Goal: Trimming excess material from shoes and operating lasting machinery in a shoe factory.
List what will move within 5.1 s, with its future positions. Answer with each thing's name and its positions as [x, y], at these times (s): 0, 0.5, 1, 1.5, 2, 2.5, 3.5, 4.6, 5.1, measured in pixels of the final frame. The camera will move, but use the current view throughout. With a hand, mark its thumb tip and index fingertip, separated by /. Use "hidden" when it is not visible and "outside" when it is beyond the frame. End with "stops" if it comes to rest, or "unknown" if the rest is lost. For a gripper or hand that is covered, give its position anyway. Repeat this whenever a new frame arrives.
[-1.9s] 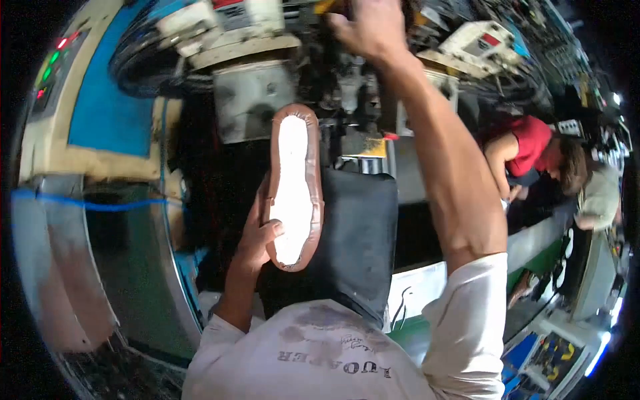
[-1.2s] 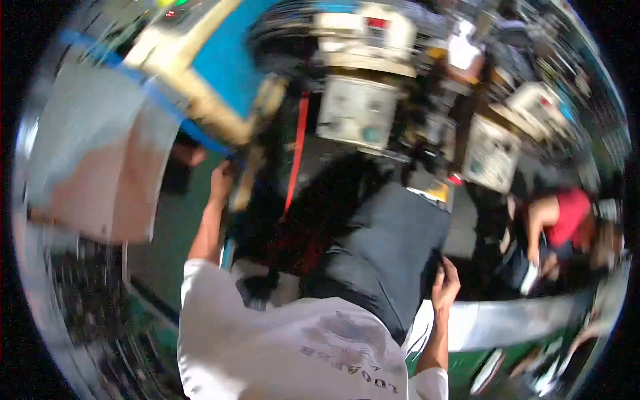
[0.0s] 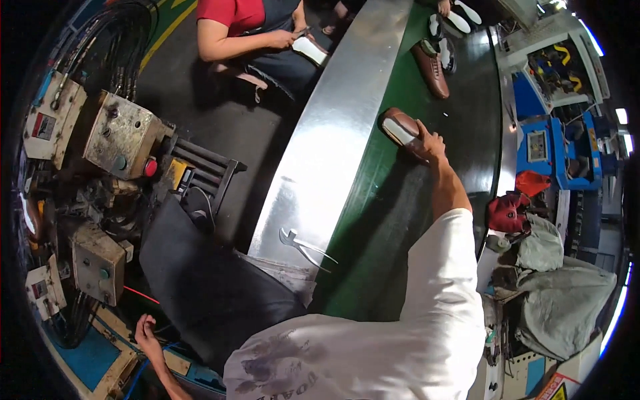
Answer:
brown shoe with white insole: [31, 215] [31, 215] [31, 215] [31, 215] [31, 215] [31, 215] [31, 215] [31, 215] [48, 240]
brown shoe with white insole: [405, 134] [353, 194] [154, 285] [173, 304] [163, 319] [163, 316] [170, 313] [151, 306] hidden
left hand: [144, 321]/[144, 314] [259, 237]/[250, 205] [171, 272]/[166, 251] [190, 301]/[183, 275] [154, 253]/[152, 239] [161, 259]/[162, 245] [172, 261]/[168, 243] [153, 250]/[158, 244] [52, 244]/[52, 224]
right hand: [407, 147]/[417, 120] [350, 201]/[360, 182] [185, 252]/[190, 237] [205, 291]/[198, 263] [173, 274]/[175, 237] [175, 270]/[168, 243] [178, 263]/[176, 238] [225, 309]/[198, 301] [96, 275]/[73, 263]

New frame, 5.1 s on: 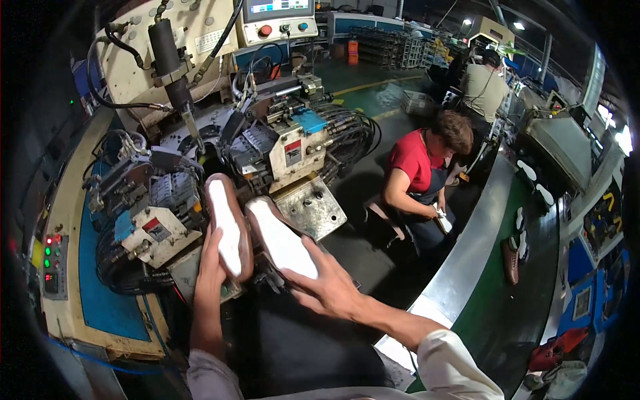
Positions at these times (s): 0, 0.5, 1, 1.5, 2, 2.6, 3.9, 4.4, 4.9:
brown shoe with white insole: [228, 225] [212, 336] [246, 346] [257, 313] [256, 310] [275, 311] [244, 382] outside hidden
brown shoe with white insole: [282, 243] [233, 214] [230, 213] [213, 174] [208, 167] hidden hidden [221, 189] [221, 189]
left hand: [219, 229]/[221, 216] [194, 356]/[217, 338] [234, 357]/[247, 345] [242, 319]/[254, 312] [242, 316]/[256, 310] [266, 320]/[264, 300] [247, 391]/[235, 376] outside [217, 308]/[217, 301]
right hand: [299, 294]/[285, 271] [243, 257]/[231, 236] [248, 261]/[226, 235] [220, 209]/[207, 187] [211, 193]/[207, 185] [295, 302]/[284, 298] [254, 391]/[249, 371] [283, 361]/[279, 352] [315, 329]/[311, 313]

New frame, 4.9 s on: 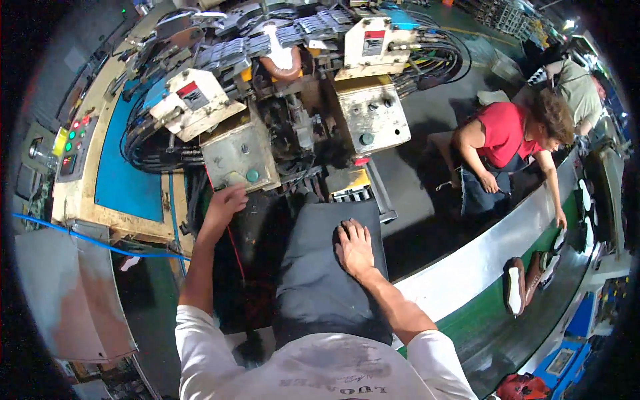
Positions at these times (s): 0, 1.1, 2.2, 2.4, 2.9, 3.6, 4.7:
brown shoe with white insole: [280, 52] [280, 52] [330, 180] [347, 206] [331, 256] [337, 268] [345, 288]
metal lasting pliers: [416, 307] [416, 307] [416, 307] [416, 307] [422, 309] [377, 309] [389, 288]
left hand: [240, 195]/[243, 187] [249, 84]/[261, 91] [329, 180]/[327, 161] [327, 228]/[328, 195] [330, 273]/[317, 244] [338, 299]/[321, 258] [358, 284]/[356, 249]
right hand: [339, 246]/[341, 227] [337, 239]/[339, 223] [355, 213]/[352, 185] [357, 230]/[351, 208] [417, 297]/[434, 287] [388, 308]/[371, 302] [392, 303]/[396, 302]

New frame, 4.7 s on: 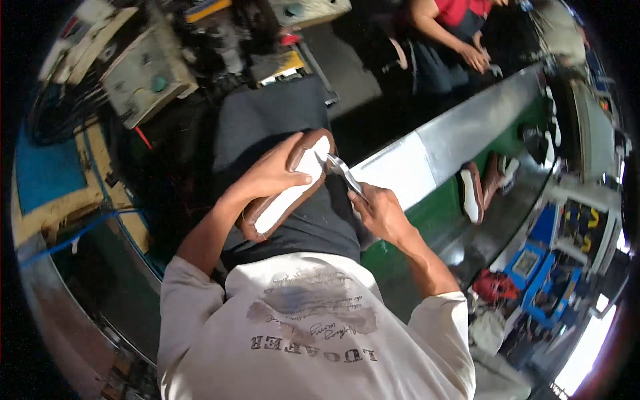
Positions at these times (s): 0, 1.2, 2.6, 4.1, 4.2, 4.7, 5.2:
brown shoe with white insole: [290, 185] [301, 178] [294, 185] [115, 267] stops
brown shoe with white insole: [471, 193] [471, 193] [471, 193] [471, 193] [471, 193] [457, 199] [435, 197]
metal lasting pliers: [347, 177] [337, 165] [330, 164] [386, 170] [393, 177] [390, 192] [390, 192]
left hand: [307, 177]/[298, 135] [307, 180]/[295, 137] [303, 196]/[297, 151] [190, 163]/[188, 152] [208, 149]/[208, 138] [248, 131]/[251, 123] [386, 151]/[389, 134]
right hand: [353, 196]/[358, 195] [340, 186]/[346, 186] [350, 184]/[354, 172] [366, 180]/[381, 174] [370, 186]/[386, 180] [447, 216]/[467, 204] [411, 204]/[427, 197]

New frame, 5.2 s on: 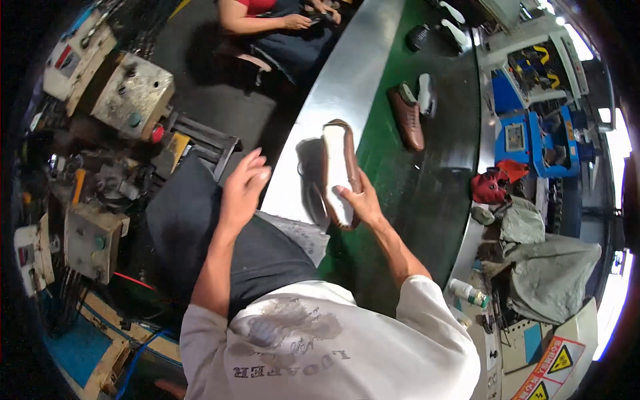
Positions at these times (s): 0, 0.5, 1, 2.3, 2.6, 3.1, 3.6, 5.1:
brown shoe with white insole: [340, 174] [168, 280] [148, 287] hidden hidden hidden [42, 219] [42, 219]
brown shoe with white insole: [406, 117] [406, 117] [406, 117] [406, 117] [406, 117] [406, 117] [406, 117] [203, 216]
left hand: [263, 174]/[260, 155] [142, 244]/[137, 230] [144, 257]/[146, 251] [160, 208]/[152, 204] [159, 209]/[151, 205] [161, 206]/[155, 199] [164, 208]/[158, 198] [190, 229]/[186, 208]
right hand: [337, 189]/[354, 168] [203, 269]/[198, 229] [223, 274]/[186, 284] [59, 173]/[38, 165] [37, 161]/[30, 153] [34, 162]/[31, 152] [378, 189]/[385, 176] [198, 232]/[201, 194]

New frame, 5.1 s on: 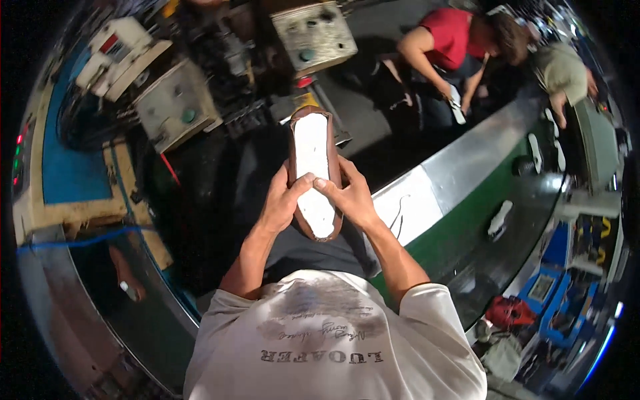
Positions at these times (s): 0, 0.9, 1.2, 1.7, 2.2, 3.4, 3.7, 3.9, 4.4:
brown shoe with white insole: [315, 174] [305, 197] [297, 199] [301, 198] stops
left hand: [313, 175]/[310, 157] [290, 220]/[297, 186] [285, 167]/[275, 139] [277, 156]/[284, 137] [278, 151]/[279, 143] [294, 155]/[284, 143] [274, 154]/[288, 137] [291, 159]/[290, 140] [292, 166]/[292, 142]
right hand: [317, 183]/[330, 157] [329, 192]/[322, 196] [320, 198]/[316, 191] [327, 166]/[325, 171] [321, 148]/[323, 142] [299, 169]/[305, 146] [306, 165]/[310, 144] [303, 167]/[309, 145] [310, 167]/[306, 137]

